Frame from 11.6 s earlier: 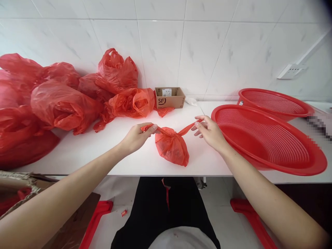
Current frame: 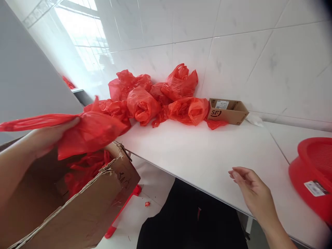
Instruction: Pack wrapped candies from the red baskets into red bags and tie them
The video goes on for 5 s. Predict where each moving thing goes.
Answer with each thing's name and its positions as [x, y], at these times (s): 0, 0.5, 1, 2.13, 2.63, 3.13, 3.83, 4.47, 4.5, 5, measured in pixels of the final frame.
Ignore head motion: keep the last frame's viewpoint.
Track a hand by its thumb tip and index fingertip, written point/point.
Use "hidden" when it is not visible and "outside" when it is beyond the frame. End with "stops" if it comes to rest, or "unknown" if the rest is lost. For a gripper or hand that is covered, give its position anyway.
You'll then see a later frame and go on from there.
red bag of spare bags: [188, 111] [188, 111] [188, 111] [188, 111] [186, 109] [186, 109] [188, 112] [204, 116] [204, 116] [207, 121]
empty red plastic bag: hidden hidden hidden hidden hidden hidden [172, 132] [165, 131] [167, 132] [181, 149]
crumpled bunch of red bags: hidden hidden hidden hidden hidden hidden [180, 132] [245, 143] [249, 141] [202, 125]
right hand: [233, 174]/[233, 170] [227, 183]/[227, 181] [252, 195]/[252, 191] [260, 199]/[259, 197] [258, 198]/[258, 198] [240, 177]/[237, 177] [178, 140]/[182, 129] [235, 140]/[239, 142] [237, 138]/[241, 141] [212, 132]/[213, 125]

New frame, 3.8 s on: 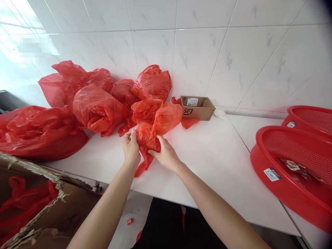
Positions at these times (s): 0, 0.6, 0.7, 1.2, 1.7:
red bag of spare bags: [157, 116] [176, 119] [176, 119] [180, 123] hidden
empty red plastic bag: [141, 142] [134, 141] [137, 142] [154, 163] [176, 155]
crumpled bunch of red bags: [152, 140] [218, 146] [221, 143] [175, 128] hidden
left hand: [134, 130]/[135, 135] [113, 133]/[114, 137] [115, 133]/[116, 137] [135, 155]/[134, 149] [174, 166]/[175, 155]
right hand: [151, 151]/[154, 136] [209, 143]/[213, 145] [210, 141]/[215, 143] [186, 134]/[186, 126] unknown

